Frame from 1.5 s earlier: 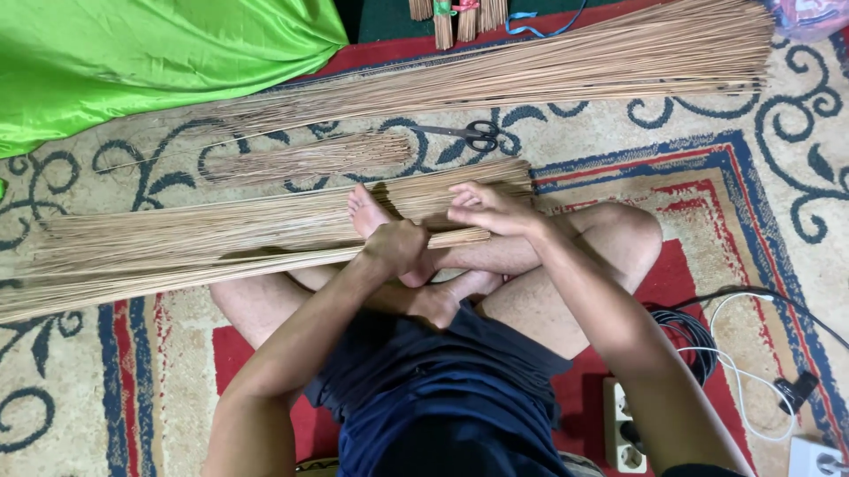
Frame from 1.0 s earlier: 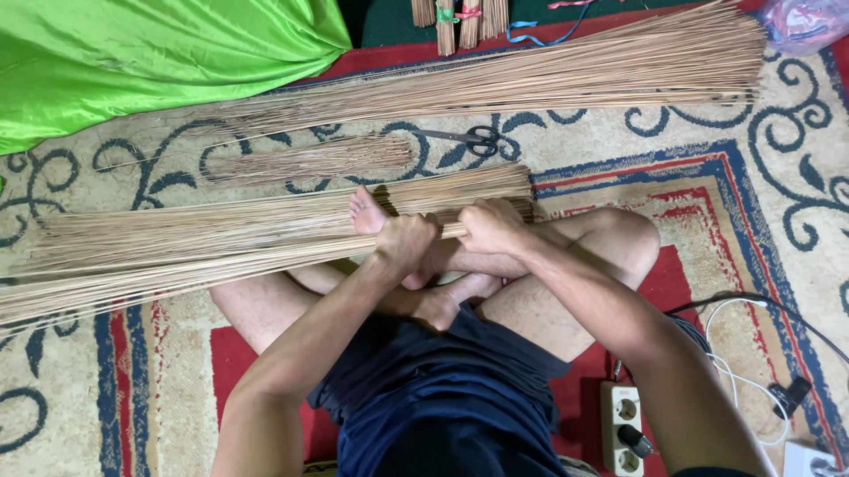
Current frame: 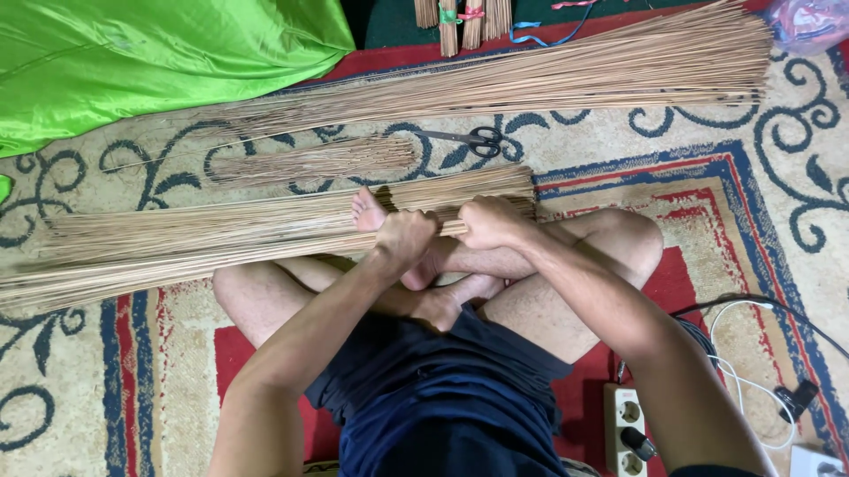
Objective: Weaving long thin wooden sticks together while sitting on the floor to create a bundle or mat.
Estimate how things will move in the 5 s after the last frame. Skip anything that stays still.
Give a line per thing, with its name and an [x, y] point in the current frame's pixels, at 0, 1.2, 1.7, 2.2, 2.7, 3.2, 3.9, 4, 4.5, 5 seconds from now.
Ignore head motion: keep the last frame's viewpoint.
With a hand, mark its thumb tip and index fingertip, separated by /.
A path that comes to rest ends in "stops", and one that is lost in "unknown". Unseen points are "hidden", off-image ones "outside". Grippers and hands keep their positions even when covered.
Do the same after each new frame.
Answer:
bundle of long thin sticks: [245, 254] [249, 272] [253, 292] [254, 291] [257, 292] [254, 292] [251, 290] [247, 286] [253, 274] [249, 316]
few long thin sticks: hidden hidden hidden hidden hidden hidden [315, 173] [313, 167] [301, 217] [288, 276]
left hand: [420, 237]/[419, 237] [423, 251]/[423, 245] [415, 256]/[414, 250] [405, 252]/[401, 250] [406, 252]/[407, 250] [408, 254]/[407, 252] [412, 249]/[412, 248] [416, 238]/[417, 239] [432, 200]/[431, 200] [439, 243]/[423, 252]
right hand: [458, 241]/[471, 233] [502, 168]/[454, 186] [496, 172]/[499, 170] [488, 176]/[483, 170] [475, 187]/[472, 187] [474, 187]/[475, 187] [494, 168]/[494, 164] [500, 164]/[498, 160] [504, 187]/[505, 193] [476, 233]/[472, 237]

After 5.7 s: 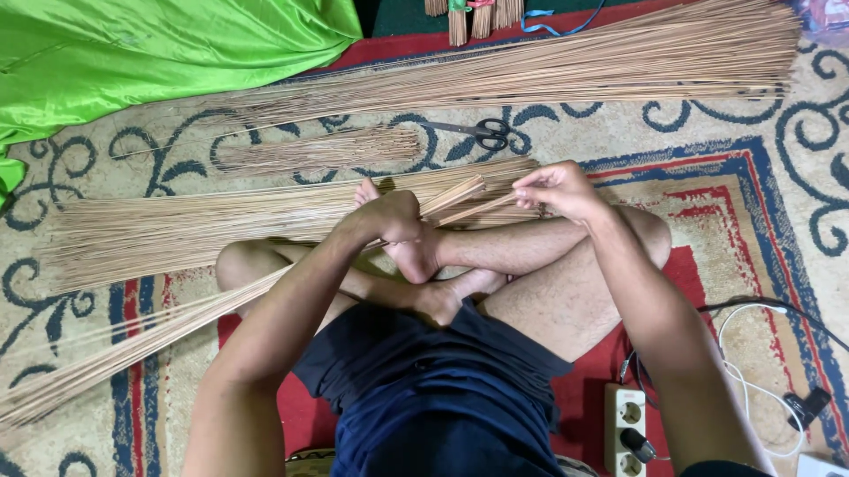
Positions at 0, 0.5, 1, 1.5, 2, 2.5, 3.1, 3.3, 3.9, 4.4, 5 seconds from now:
bundle of long thin sticks: [243, 295] [250, 329] [260, 312] [263, 310] [262, 311] [263, 310] [250, 252] [251, 258] [250, 259] [253, 253] [251, 252]
few long thin sticks: [272, 278] [283, 309] hidden hidden hidden hidden hidden hidden hidden hidden hidden
left hand: [420, 237]/[409, 243] [425, 235]/[411, 243] [464, 225]/[447, 233] [452, 232]/[434, 230] [451, 237]/[438, 232] [458, 225]/[446, 234] [429, 252]/[426, 248] [417, 252]/[418, 250] [437, 237]/[413, 231] [441, 255]/[430, 245] [426, 237]/[425, 236]
right hand: [522, 196]/[517, 187] [508, 178]/[528, 163] [491, 190]/[506, 174] [486, 194]/[499, 177] [486, 194]/[500, 177] [491, 192]/[506, 175] [538, 156]/[486, 156] [558, 152]/[503, 145] [547, 152]/[493, 152] [490, 171]/[441, 181] [467, 238]/[470, 235]

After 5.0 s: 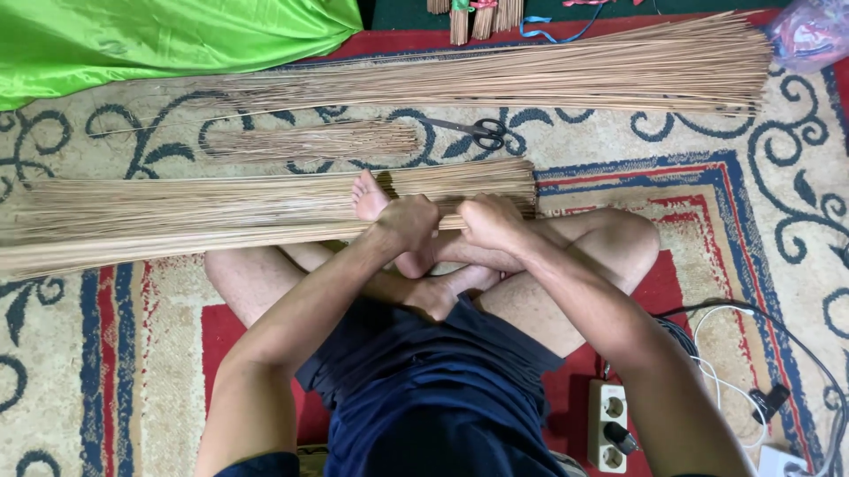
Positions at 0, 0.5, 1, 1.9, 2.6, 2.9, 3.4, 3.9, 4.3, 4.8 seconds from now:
bundle of long thin sticks: [245, 237] [248, 266] [246, 253] [249, 243] [250, 247] [248, 247] [252, 253] [253, 259] [255, 261] [254, 266]
left hand: [426, 229]/[425, 228] [441, 239]/[426, 239] [440, 239]/[427, 237] [423, 243]/[415, 236] [425, 243]/[413, 234] [420, 240]/[410, 234] [424, 237]/[414, 234] [424, 239]/[416, 238] stops
right hand: [466, 232]/[468, 229] [469, 219]/[466, 208] [472, 228]/[474, 220] [564, 148]/[505, 145] [569, 153]/[509, 144] [526, 165]/[501, 164] [492, 214]/[486, 212] [489, 216]/[481, 213] [487, 220]/[482, 212] [490, 223]/[490, 223]

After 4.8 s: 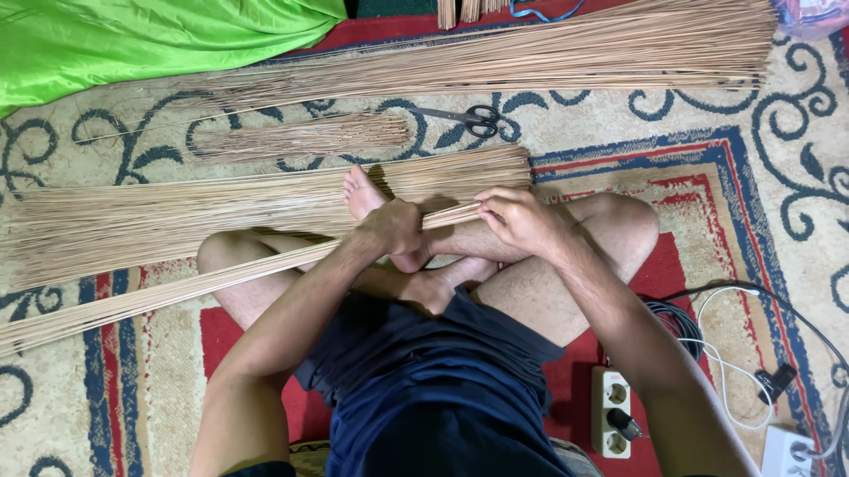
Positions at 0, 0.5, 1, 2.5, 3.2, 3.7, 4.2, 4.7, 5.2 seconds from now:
bundle of long thin sticks: [245, 270] [245, 270] [246, 255] [239, 255] [237, 241] [239, 253] [237, 261] [237, 260] [241, 251]
left hand: [416, 239]/[409, 236] [417, 238]/[411, 234] [418, 242]/[409, 235] [432, 252]/[414, 251] [422, 235]/[413, 229] [415, 242]/[419, 223] [426, 236]/[417, 225] [423, 235]/[413, 232] [416, 242]/[409, 242]
right hand: [483, 215]/[483, 215] [480, 213]/[478, 212] [479, 224]/[483, 220] [534, 150]/[472, 151] [462, 234]/[472, 226] [465, 218]/[470, 207] [464, 214]/[470, 203] [551, 139]/[497, 139] [500, 149]/[449, 164]

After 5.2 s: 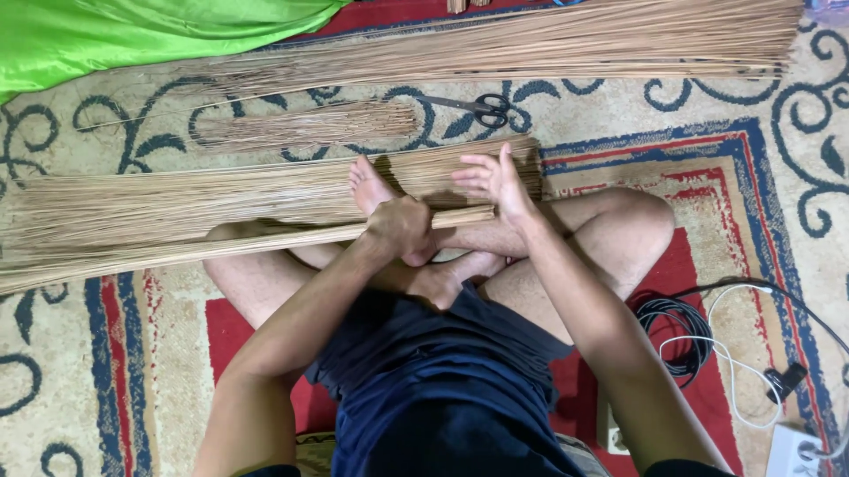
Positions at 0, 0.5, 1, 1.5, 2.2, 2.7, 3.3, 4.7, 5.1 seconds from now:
bundle of long thin sticks: [245, 245] [248, 260] [245, 260] [240, 259] [239, 260] [237, 260] [238, 266] [239, 320] [237, 321]
few long thin sticks: hidden hidden hidden hidden hidden hidden [294, 113] [262, 296] [267, 289]
left hand: [424, 237]/[417, 236] [404, 230]/[400, 228] [403, 230]/[400, 229] [403, 232]/[400, 229] [404, 232]/[399, 228] [404, 233]/[400, 229] [411, 229]/[410, 225] [432, 223]/[419, 225] [443, 207]/[415, 215]
right hand: [513, 143]/[459, 157] [487, 177]/[483, 169] [486, 174]/[485, 171] [485, 176]/[483, 174] [486, 179]/[489, 172] [489, 167]/[490, 163] [497, 143]/[488, 145] [505, 171]/[517, 149] [482, 174]/[504, 151]

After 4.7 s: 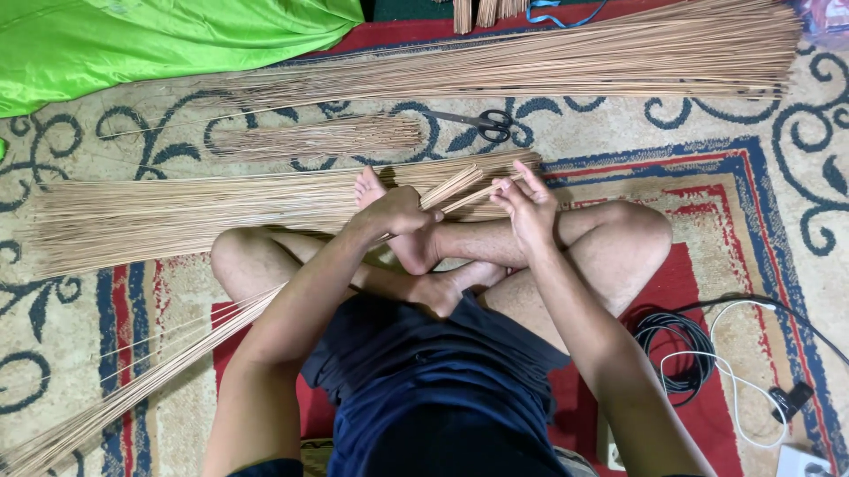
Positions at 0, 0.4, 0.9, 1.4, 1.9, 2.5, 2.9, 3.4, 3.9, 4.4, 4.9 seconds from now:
bundle of long thin sticks: [241, 319] [240, 320] [243, 303] [246, 298] [250, 276] [249, 254] [249, 251] [251, 241] [248, 255] [248, 229] [250, 269]
left hand: [432, 230]/[420, 233] [443, 215]/[416, 222] [450, 223]/[423, 215] [444, 216]/[424, 214] [442, 230]/[424, 231] [444, 249]/[429, 247] [432, 253]/[415, 251] [437, 242]/[426, 240] [449, 242]/[432, 229] [430, 225]/[432, 224] [455, 246]/[441, 254]
right hand: [504, 182]/[517, 162] [482, 185]/[504, 163] [472, 180]/[487, 164] [472, 177]/[488, 162] [564, 147]/[530, 141] [542, 153]/[488, 152] [562, 152]/[508, 146] [461, 258]/[468, 227] [481, 213]/[482, 206] [473, 240]/[487, 232] [486, 209]/[486, 204]

